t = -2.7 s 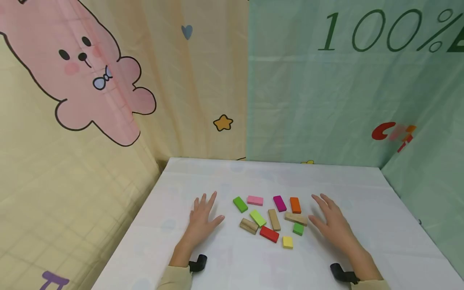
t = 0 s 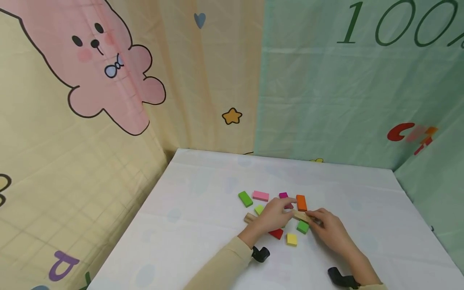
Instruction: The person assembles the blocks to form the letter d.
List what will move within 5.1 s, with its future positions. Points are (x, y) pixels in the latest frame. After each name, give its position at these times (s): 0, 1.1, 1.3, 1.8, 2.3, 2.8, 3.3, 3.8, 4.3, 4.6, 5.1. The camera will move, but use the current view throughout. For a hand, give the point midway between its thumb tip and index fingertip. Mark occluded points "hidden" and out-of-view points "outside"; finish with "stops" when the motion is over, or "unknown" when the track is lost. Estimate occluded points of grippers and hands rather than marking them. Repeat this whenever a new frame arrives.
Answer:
long natural wood block: (303, 217) (306, 217) (306, 218) (308, 220) (307, 226) (303, 226) stops
left hand: (296, 208) (297, 211) (301, 214) (303, 217) (304, 217) (300, 217) (299, 218) (299, 220) (301, 220) (302, 221) (302, 224)
right hand: (306, 219) (310, 223) (309, 223) (307, 222) (306, 228) (301, 229) (300, 230) (299, 231) (305, 230) (309, 216) (304, 201)

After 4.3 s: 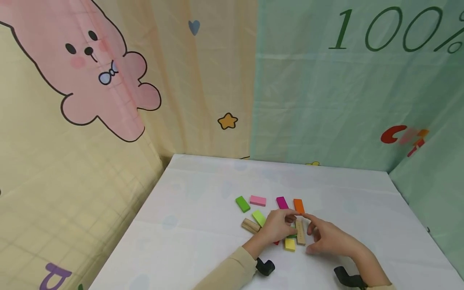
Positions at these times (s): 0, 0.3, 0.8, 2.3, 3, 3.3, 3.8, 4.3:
orange block: (299, 206) (299, 206) (299, 206) (299, 207) (299, 201) (298, 194) stops
left hand: (299, 224) (299, 224) (299, 228) (301, 234) stops
right hand: (303, 234) (306, 220) (301, 204) (299, 208) (299, 199) (297, 191) stops

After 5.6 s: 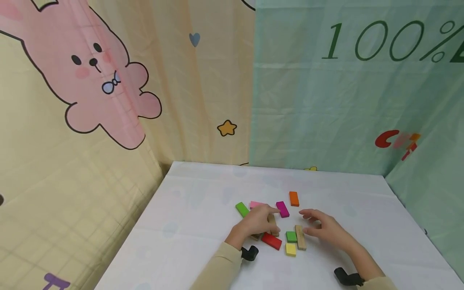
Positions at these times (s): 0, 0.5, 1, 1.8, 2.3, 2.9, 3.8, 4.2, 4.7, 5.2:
long natural wood block: (272, 221) (273, 224) (273, 224) (273, 224) (275, 224) (282, 224) (292, 217) (295, 216) stops
magenta block: (283, 209) (283, 209) (283, 209) (283, 209) (283, 209) (283, 209) (291, 203) stops
left hand: (280, 223) (276, 226) (274, 228) (275, 229) (279, 225) (286, 226) (297, 220) (299, 219) stops
right hand: (299, 222) (298, 234) (298, 238) stops

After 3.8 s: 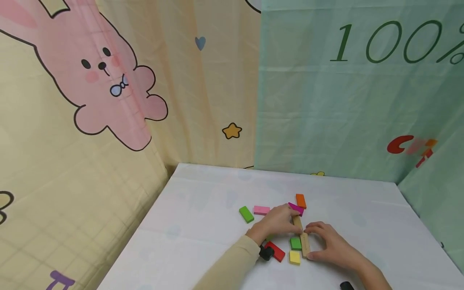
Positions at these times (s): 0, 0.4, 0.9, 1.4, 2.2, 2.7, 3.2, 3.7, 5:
magenta block: (296, 209) (297, 207) (297, 206) (297, 206) (297, 206) (297, 206) (296, 205) (294, 205) (296, 199)
left hand: (302, 226) (304, 225) (303, 224) (306, 224) (305, 225) (310, 244) stops
right hand: (303, 245) (304, 246) (305, 247) (306, 247) (307, 241) (311, 220) (298, 202) (289, 203) (290, 196)

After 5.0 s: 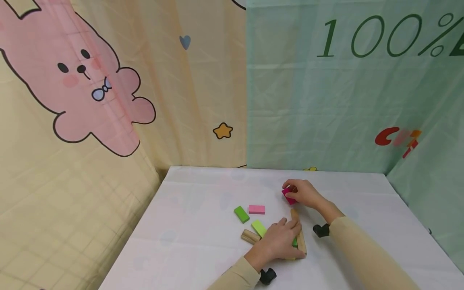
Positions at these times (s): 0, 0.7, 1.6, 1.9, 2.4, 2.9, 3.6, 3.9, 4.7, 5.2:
right hand: (283, 193) (287, 195) (290, 198) (290, 200) (290, 200) (292, 194) (294, 192) stops

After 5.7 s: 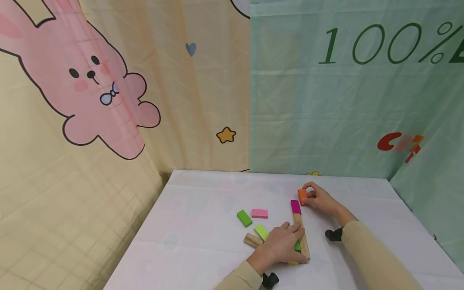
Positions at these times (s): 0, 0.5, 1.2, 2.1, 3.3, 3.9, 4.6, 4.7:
orange block: (302, 197) (304, 195) (303, 190) (296, 189) (293, 193) stops
right hand: (302, 196) (304, 193) (302, 188) (294, 187) (291, 191) stops

